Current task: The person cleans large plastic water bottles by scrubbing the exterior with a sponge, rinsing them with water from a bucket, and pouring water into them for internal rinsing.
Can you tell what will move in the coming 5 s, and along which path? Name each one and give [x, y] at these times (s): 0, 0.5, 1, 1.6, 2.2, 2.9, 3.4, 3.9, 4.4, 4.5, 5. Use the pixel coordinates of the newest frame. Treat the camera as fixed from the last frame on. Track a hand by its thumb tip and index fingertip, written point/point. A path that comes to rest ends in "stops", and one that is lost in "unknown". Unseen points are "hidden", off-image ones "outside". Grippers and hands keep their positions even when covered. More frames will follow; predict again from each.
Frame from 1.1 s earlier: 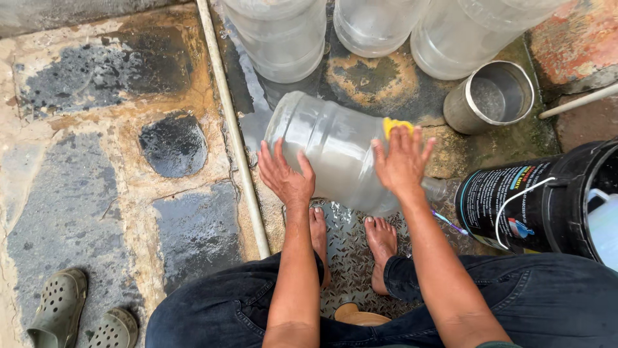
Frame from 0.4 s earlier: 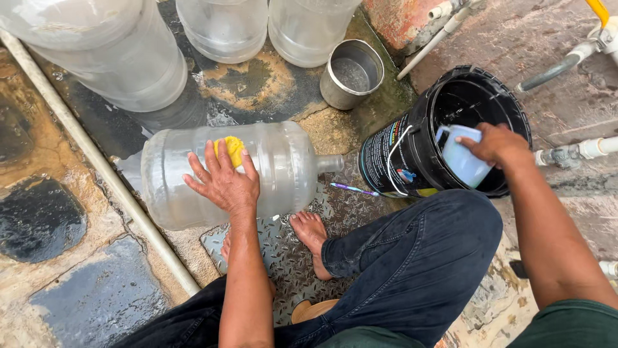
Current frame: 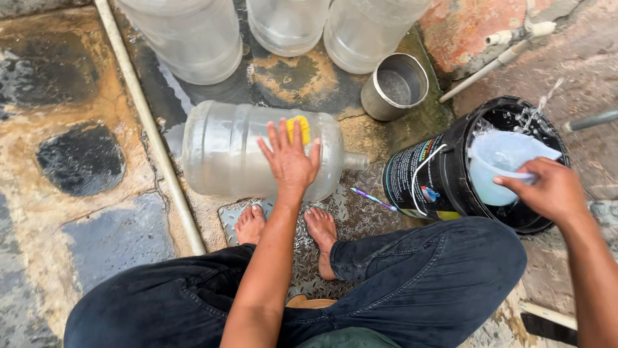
large clear plastic water bottle: [263, 153] [260, 143] [236, 132] [242, 135] [337, 149] [358, 136] [355, 132] [320, 149] [325, 129] [322, 128] [331, 114]
yellow sponge: [296, 130] [323, 123] [220, 90] [315, 130] [310, 78] [392, 107] [386, 109] [354, 99] [349, 117] [351, 112] [356, 89]
pale blue plastic mug: [504, 166] [429, 141] [512, 174] [492, 167] stops
left hand: [318, 140]/[295, 120] [343, 143]/[323, 116] [248, 100]/[214, 83] [314, 131]/[311, 118] [294, 84]/[307, 76] [392, 129]/[382, 77] [387, 128]/[378, 79] [350, 121]/[358, 53] [329, 131]/[349, 89] [327, 129]/[344, 86] [333, 132]/[338, 73]
right hand: [502, 184]/[522, 181] [434, 174]/[441, 158] [418, 188]/[425, 181] [336, 157]/[340, 156] [320, 121]/[350, 84] [412, 121]/[396, 102] [405, 134]/[387, 114] [347, 101]/[362, 108] [362, 137]/[368, 117] [364, 143]/[363, 120] [368, 122]/[363, 102]

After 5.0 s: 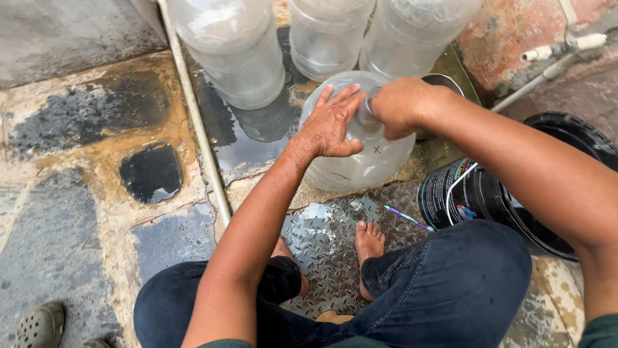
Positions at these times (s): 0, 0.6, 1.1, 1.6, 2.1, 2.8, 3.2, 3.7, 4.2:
large clear plastic water bottle: [355, 133] [339, 170] [323, 159] [333, 147] [301, 113] [270, 133] [271, 139] [271, 140] [313, 122]
yellow sponge: [373, 109] [377, 79] [354, 127] [361, 99] [341, 95] [284, 110] [279, 120] [302, 109] [348, 126]
left hand: [357, 149]/[362, 97] [343, 134]/[358, 94] [337, 113]/[338, 91] [374, 130]/[372, 105] [273, 89]/[265, 78] [171, 122]/[155, 107] [177, 121]/[161, 107] [186, 109]/[174, 93] [345, 82]/[326, 70]
right hand: [387, 139]/[383, 121] [371, 65]/[385, 77] [346, 160]/[353, 117] [364, 120]/[366, 92] [338, 104]/[340, 87] [284, 137]/[288, 113] [283, 166]/[278, 130] [305, 125]/[292, 112] [317, 162]/[331, 134]

